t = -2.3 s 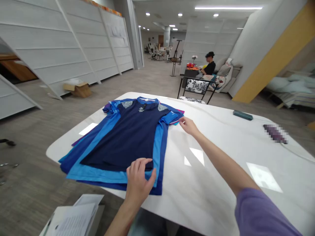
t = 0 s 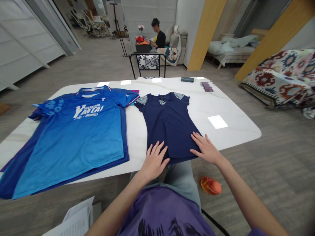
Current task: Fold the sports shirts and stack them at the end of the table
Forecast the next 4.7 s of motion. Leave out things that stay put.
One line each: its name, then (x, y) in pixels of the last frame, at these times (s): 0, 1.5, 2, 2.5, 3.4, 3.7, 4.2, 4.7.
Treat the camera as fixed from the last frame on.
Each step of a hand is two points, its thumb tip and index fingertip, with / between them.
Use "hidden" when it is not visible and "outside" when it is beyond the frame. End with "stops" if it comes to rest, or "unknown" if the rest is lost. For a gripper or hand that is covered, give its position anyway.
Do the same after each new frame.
left hand: (168, 159)/(169, 147) (141, 103)/(137, 101) (159, 153)/(156, 148) (153, 167)/(153, 167) (149, 107)/(148, 103) (149, 106)/(146, 101) (139, 103)/(134, 103) (140, 101)/(137, 99)
right hand: (191, 150)/(191, 134) (154, 160)/(156, 152) (202, 152)/(200, 145) (210, 149)/(208, 147) (184, 105)/(185, 102) (181, 100)/(185, 98) (155, 153)/(161, 147) (148, 166)/(149, 162)

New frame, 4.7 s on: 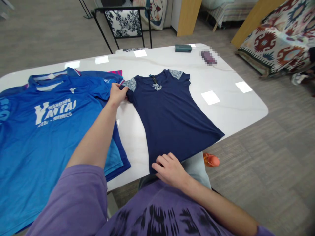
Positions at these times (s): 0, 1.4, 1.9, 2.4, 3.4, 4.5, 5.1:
navy T-shirt with patterned shoulders: (170, 116) (180, 113) (181, 117) (187, 112) (172, 114) (176, 151) (164, 110)
left hand: (127, 88)/(122, 85) (163, 87)/(159, 79) (194, 73)/(186, 72) unknown
right hand: (156, 173)/(156, 169) (193, 157)/(191, 143) (221, 131)/(225, 132) (225, 135)/(228, 134) (189, 161)/(190, 129) (220, 197)/(209, 195) (170, 85)/(172, 80)

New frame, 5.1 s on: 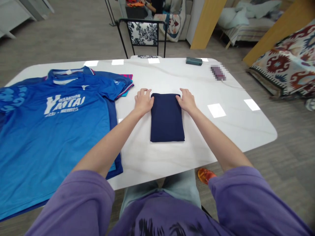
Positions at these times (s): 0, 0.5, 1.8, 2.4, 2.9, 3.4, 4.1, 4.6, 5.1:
navy T-shirt with patterned shoulders: (167, 118) (167, 119) (242, 114) (244, 116) stops
light blue Yantai marathon T-shirt: (54, 134) (54, 134) (54, 134) (54, 134) (69, 138) (80, 137) (162, 134) (172, 139) (175, 132)
left hand: (155, 98)/(154, 92) (166, 118)/(164, 106) (267, 144)/(268, 142) (88, 180)/(84, 172) (94, 171)/(96, 165) (99, 173)/(107, 170) (215, 169)/(216, 173) (167, 84)/(166, 84) (165, 81)/(162, 73)
right hand: (175, 95)/(179, 91) (173, 106)/(178, 97) (249, 106)/(250, 100) (182, 108)/(181, 107) (109, 84)/(113, 82) (121, 76)/(123, 73) unknown

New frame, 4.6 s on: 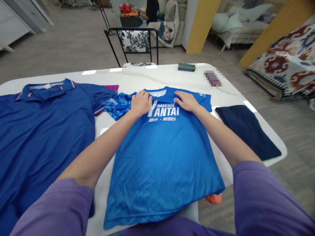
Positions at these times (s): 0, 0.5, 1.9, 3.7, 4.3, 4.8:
light blue Yantai marathon T-shirt: (165, 154) (168, 142) (167, 148) (186, 143) (180, 144) (179, 142)
left hand: (151, 97)/(152, 96) (150, 93)/(148, 83) (114, 105)/(102, 104) (147, 92)/(144, 92) (169, 98)/(166, 92) (176, 91)/(173, 85)
right hand: (176, 99)/(175, 93) (183, 88)/(188, 81) outside/(110, 213) (182, 203)/(177, 185) (196, 177)/(199, 156) (214, 174)/(220, 162)

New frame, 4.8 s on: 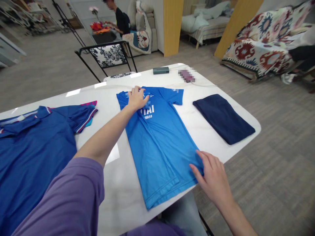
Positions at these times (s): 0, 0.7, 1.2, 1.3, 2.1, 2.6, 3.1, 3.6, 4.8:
light blue Yantai marathon T-shirt: (158, 143) (164, 144) (150, 146) (149, 147) (152, 145) (152, 142) (148, 142) (143, 158) (137, 192)
left hand: (148, 96)/(146, 90) (175, 84)/(174, 86) (130, 95)/(128, 96) (128, 98)/(124, 96) (149, 88)/(147, 87) (146, 85)/(144, 83) (140, 96)/(138, 90) outside/(158, 207) outside
right hand: (192, 165)/(196, 152) (202, 169)/(203, 168) (181, 191)/(175, 192) (183, 193)/(176, 194) (178, 173)/(172, 163) (179, 173)/(174, 162) (177, 183)/(174, 165) (180, 205)/(175, 188) (191, 229)/(179, 229)

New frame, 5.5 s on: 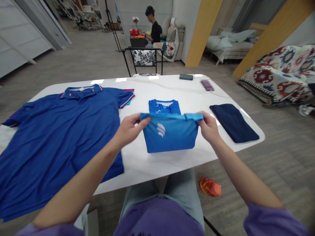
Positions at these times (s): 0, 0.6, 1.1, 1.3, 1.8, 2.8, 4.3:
light blue Yantai marathon T-shirt: (170, 130) (165, 115) (164, 118) (165, 133) (168, 138) (269, 112) (210, 123)
left hand: (150, 118)/(149, 123) (160, 111)/(159, 104) (166, 136)/(165, 124) (167, 155)/(166, 139) (156, 115)/(150, 114) (238, 93)/(233, 93) (113, 174)/(108, 165)
right hand: (196, 117)/(193, 119) (168, 110)/(170, 104) (168, 137)/(170, 123) (171, 157)/(172, 138) unknown

